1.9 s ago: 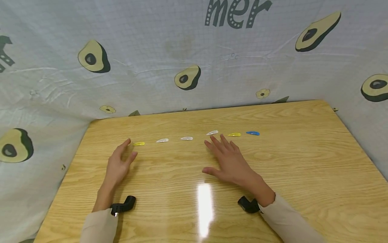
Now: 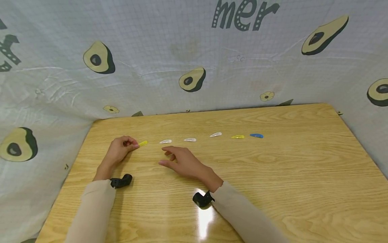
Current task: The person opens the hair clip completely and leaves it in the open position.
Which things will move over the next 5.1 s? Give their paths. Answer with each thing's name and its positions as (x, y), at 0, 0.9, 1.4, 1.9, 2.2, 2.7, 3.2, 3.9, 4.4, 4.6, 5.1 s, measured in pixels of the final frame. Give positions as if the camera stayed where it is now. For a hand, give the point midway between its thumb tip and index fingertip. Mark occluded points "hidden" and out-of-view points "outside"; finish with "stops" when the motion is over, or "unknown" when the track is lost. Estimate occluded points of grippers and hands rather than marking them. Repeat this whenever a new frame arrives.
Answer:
yellow hair clip: (142, 144) (147, 148) (149, 150) (157, 151) (164, 153) (177, 156) (191, 159) (211, 169) (215, 178) stops
left hand: (135, 144) (139, 149) (140, 151) (148, 154) (156, 156) (168, 159) (182, 161) (202, 172) (206, 179) stops
right hand: (158, 155) (145, 148) (146, 151) (154, 152) (161, 153) (173, 156) (187, 159) (208, 169) (212, 177) stops

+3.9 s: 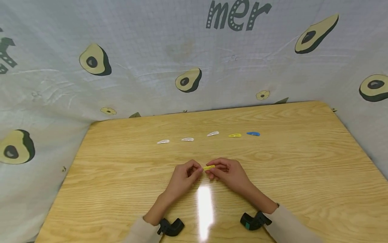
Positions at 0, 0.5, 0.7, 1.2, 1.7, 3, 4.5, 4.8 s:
yellow hair clip: (209, 167) (213, 176) (212, 176) (213, 178) (212, 177) (212, 177) (170, 161) (162, 159)
left hand: (200, 171) (204, 178) (203, 179) (202, 180) (202, 181) (203, 179) (163, 163) (155, 160)
right hand: (206, 167) (209, 176) (209, 177) (210, 178) (210, 179) (210, 177) (172, 162) (163, 160)

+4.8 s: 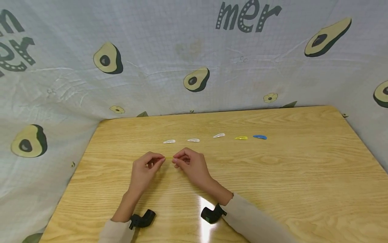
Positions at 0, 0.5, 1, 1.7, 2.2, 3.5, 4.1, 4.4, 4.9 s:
yellow hair clip: (169, 158) (160, 154) (153, 150) (145, 145) (142, 144) stops
left hand: (162, 159) (153, 156) (146, 151) (139, 146) (136, 146) (133, 144) (143, 140) (154, 141) (163, 142)
right hand: (170, 159) (162, 154) (155, 149) (148, 146) (144, 147) (145, 147) (154, 141) (164, 140) (169, 142)

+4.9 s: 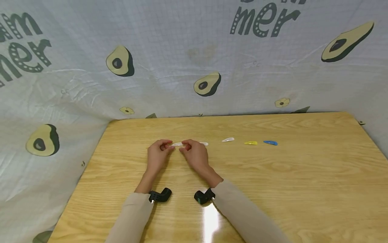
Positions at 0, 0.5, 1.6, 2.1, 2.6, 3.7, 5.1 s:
white hair clip: (178, 144) (179, 144) (179, 148) (184, 152) (199, 159) (229, 173) (233, 175)
left hand: (171, 145) (172, 145) (172, 147) (178, 152) (190, 159) (218, 172) (223, 175)
right hand: (178, 145) (177, 143) (178, 149) (186, 153) (197, 159) (227, 172) (231, 176)

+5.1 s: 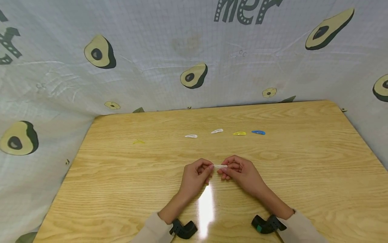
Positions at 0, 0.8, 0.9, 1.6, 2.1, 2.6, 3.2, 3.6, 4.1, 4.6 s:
white hair clip: (220, 166) (220, 166) (220, 166) (220, 166) (219, 165) (211, 160) (189, 152) (177, 148) (167, 143) (160, 140)
left hand: (211, 167) (211, 168) (211, 168) (211, 169) (211, 168) (204, 162) (181, 154) (170, 149) (159, 143) (153, 141)
right hand: (220, 167) (220, 167) (220, 167) (220, 167) (220, 166) (214, 162) (190, 154) (179, 148) (169, 143) (163, 141)

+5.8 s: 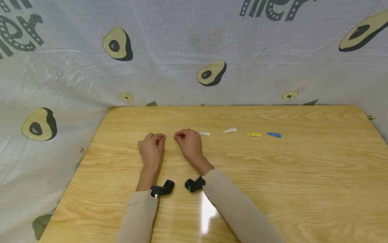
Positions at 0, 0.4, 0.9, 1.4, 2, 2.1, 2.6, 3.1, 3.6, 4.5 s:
left hand: (162, 136) (162, 137) (159, 135) (169, 134) (192, 134) (194, 134) (194, 132) (195, 134) (195, 134) (198, 138)
right hand: (172, 135) (172, 136) (172, 136) (179, 135) (204, 133) (205, 133) (205, 133) (204, 135) (204, 138) (205, 141)

